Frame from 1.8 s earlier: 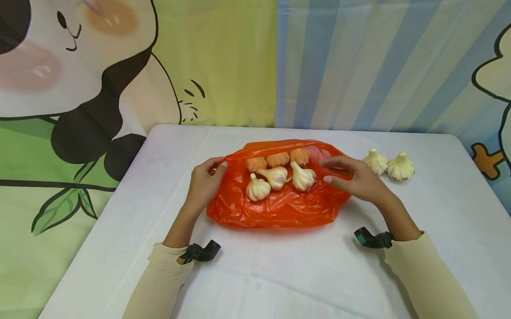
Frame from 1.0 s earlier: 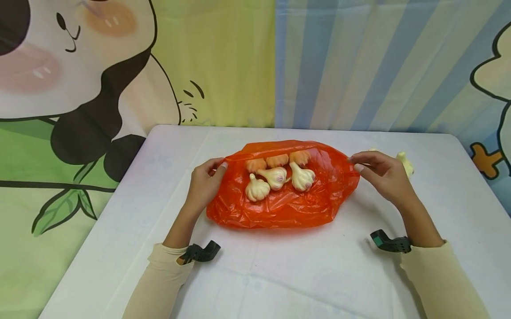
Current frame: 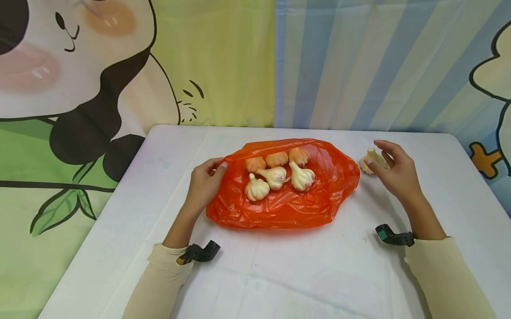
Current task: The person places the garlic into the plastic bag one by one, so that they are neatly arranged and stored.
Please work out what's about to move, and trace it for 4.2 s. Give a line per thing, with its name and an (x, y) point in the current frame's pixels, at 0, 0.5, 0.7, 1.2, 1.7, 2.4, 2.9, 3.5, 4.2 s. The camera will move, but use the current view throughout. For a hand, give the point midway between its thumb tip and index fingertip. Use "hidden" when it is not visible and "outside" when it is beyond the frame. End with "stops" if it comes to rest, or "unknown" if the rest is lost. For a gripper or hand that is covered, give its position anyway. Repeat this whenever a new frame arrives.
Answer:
white garlic bulb: (372, 162) (372, 162) (371, 159) (369, 163) (369, 162) (368, 151) (363, 144) (339, 149) (297, 168)
right hand: (371, 150) (369, 150) (369, 151) (370, 155) (371, 154) (370, 142) (368, 135) (345, 143) (298, 162)

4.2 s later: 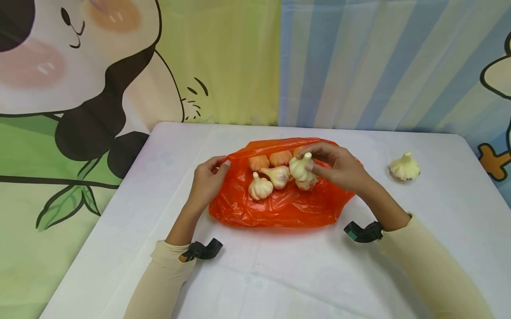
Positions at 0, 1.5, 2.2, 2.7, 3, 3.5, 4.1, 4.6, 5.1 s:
white garlic bulb: (302, 167) (276, 201) stops
right hand: (303, 162) (272, 197) (270, 195) (282, 186) (291, 184) (308, 178) (335, 174) (366, 170) (392, 171)

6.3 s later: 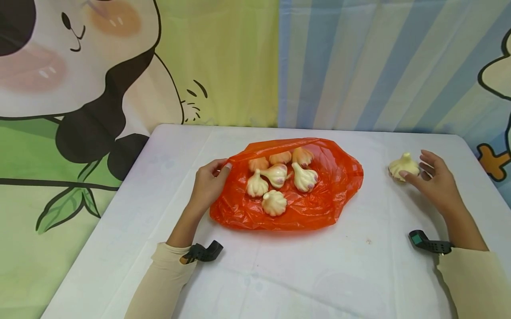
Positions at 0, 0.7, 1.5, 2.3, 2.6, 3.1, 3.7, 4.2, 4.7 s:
white garlic bulb: (404, 167) (404, 165) (402, 159) (391, 151) (383, 152) (361, 153) (332, 162) (306, 169) (290, 179)
right hand: (413, 160) (406, 160) (405, 153) (393, 146) (382, 148) (357, 152) (330, 161) (305, 167) (287, 179)

